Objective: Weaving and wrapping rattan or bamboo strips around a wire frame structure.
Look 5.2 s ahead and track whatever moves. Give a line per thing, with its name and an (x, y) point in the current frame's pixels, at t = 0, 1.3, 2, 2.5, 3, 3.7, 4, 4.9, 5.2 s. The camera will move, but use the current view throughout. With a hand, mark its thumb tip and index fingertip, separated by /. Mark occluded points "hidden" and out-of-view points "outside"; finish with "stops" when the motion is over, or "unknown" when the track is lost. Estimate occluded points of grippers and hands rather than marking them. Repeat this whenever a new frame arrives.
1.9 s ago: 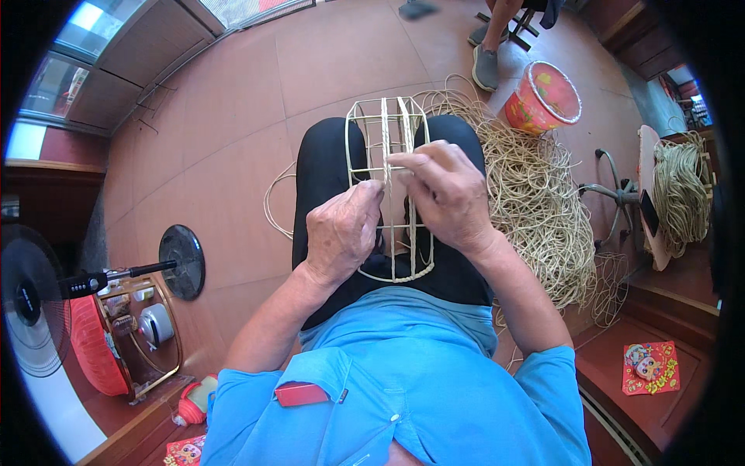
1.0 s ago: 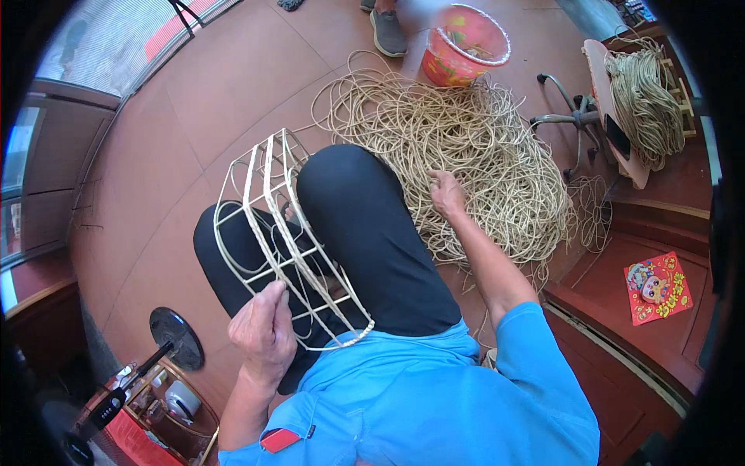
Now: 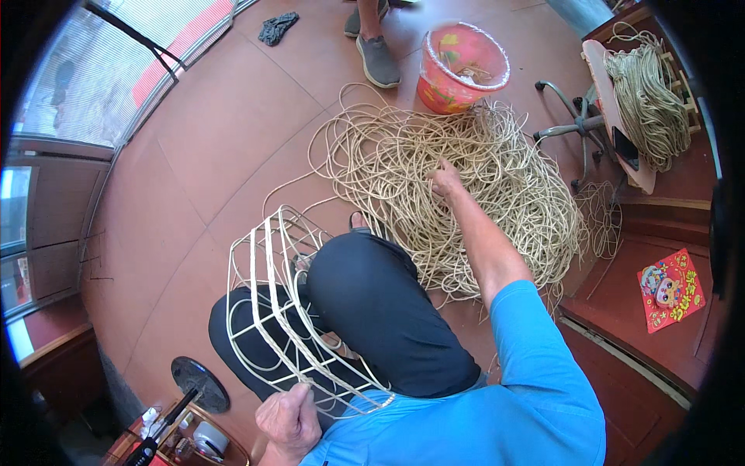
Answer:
rattan-wrapped wire frame: (297, 312) (309, 347) (312, 340) (312, 339) (313, 343) (311, 353) (321, 339) (312, 340) (314, 335)
long rattan strand: (438, 172) (346, 279) (316, 304) (224, 351) (210, 367) (221, 369) (230, 359) (282, 347) (301, 336)
left hand: (301, 395)/(302, 388) (302, 367)/(300, 369) (246, 344)/(262, 339) (116, 378)/(117, 373) (100, 435)/(95, 434) (294, 361)/(289, 343) (180, 381)/(182, 375) (250, 366)/(245, 351) (298, 357)/(292, 354)
right hand: (417, 175)/(430, 157) (327, 352)/(304, 350) (328, 346)/(307, 344) (330, 346)/(310, 345) (332, 343)/(311, 345) (328, 341)/(306, 343) (332, 339)/(315, 340) (331, 343)/(308, 342) (329, 341)/(308, 338)

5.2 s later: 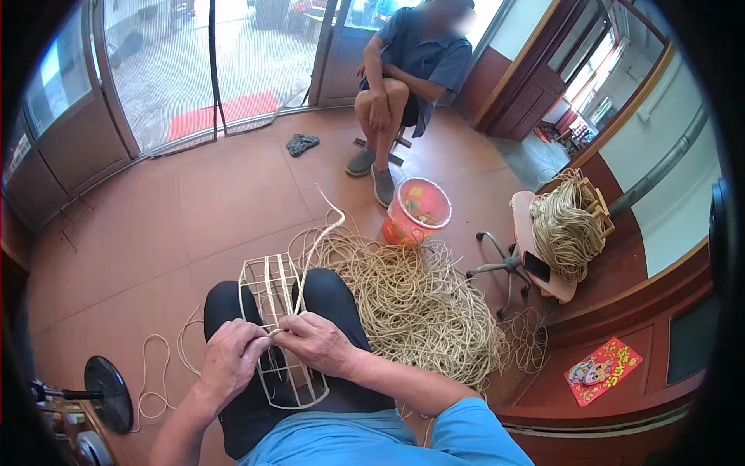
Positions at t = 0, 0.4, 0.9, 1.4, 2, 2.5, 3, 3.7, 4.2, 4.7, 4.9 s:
long rattan strand: (272, 330) (213, 338) (197, 334) (202, 340) (195, 351) (189, 342) (188, 336) (192, 341) stops
left hand: (265, 342)/(261, 339) (146, 343)/(144, 346) (111, 334)/(108, 335) (255, 327)/(257, 322) (264, 347)/(264, 339) (252, 340)/(252, 334) (250, 332)/(240, 325) (265, 337)/(261, 338) (262, 327)/(269, 337) (268, 332)/(269, 323) (269, 332)/(267, 323)
right hand: (288, 347)/(276, 334) (285, 351)/(274, 341) (287, 345)/(277, 337) (292, 341)/(278, 334) (283, 339)/(274, 333) (276, 329)/(265, 319) (277, 324)/(276, 316) stops

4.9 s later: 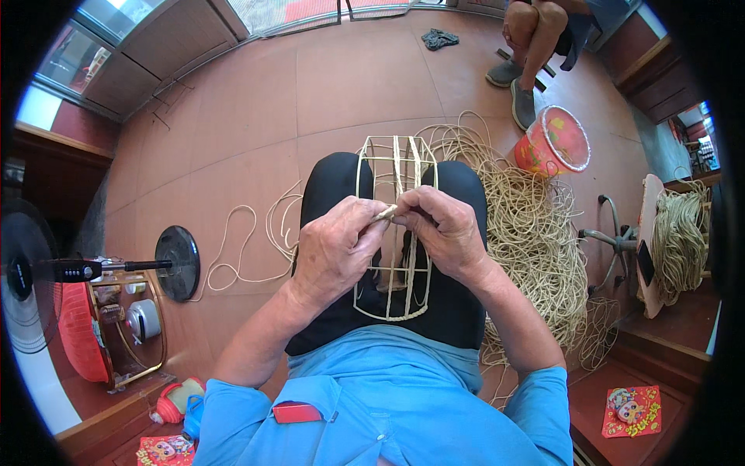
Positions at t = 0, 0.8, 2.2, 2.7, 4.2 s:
long rattan strand: (277, 219) (271, 216) (289, 229) (283, 216) (283, 216)
left hand: (381, 220)/(383, 209) (361, 202)/(368, 198) (379, 221)/(382, 210) (378, 224)/(388, 209) (384, 216)/(380, 209)

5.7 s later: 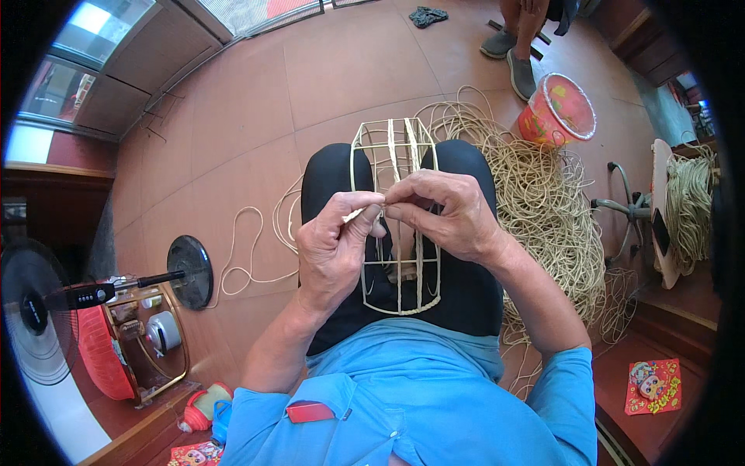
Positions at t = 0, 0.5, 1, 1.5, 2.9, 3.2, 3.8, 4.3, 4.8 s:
long rattan strand: (283, 212) (279, 207) (279, 210) (278, 213) (276, 219) (276, 219) (270, 226) (269, 238) (267, 228)
left hand: (378, 210)/(380, 197) (387, 201)/(351, 221) (388, 185)/(366, 213) (385, 195)/(372, 202) (384, 220)/(391, 203) (383, 226)/(381, 216) (379, 225)/(369, 182) (374, 231)/(369, 226) (365, 224)/(361, 212)
right hand: (395, 209)/(393, 200) (395, 210)/(395, 201) (394, 211)/(393, 198) (398, 215)/(398, 202) (397, 216)/(398, 210) (391, 220)/(389, 213) (393, 217)/(396, 211) (392, 230)/(388, 221) (395, 228)/(395, 221)

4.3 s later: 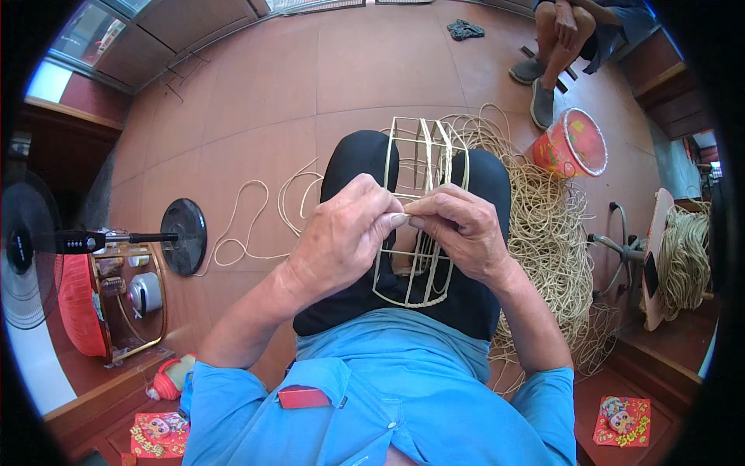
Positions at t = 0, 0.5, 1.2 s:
long rattan strand: (291, 207) (293, 196) (315, 232)
left hand: (398, 218)/(394, 213) (392, 210)/(390, 197) (397, 414)/(420, 419)
right hand: (414, 221)/(411, 212) (418, 219)/(418, 213) (425, 218)/(426, 213)

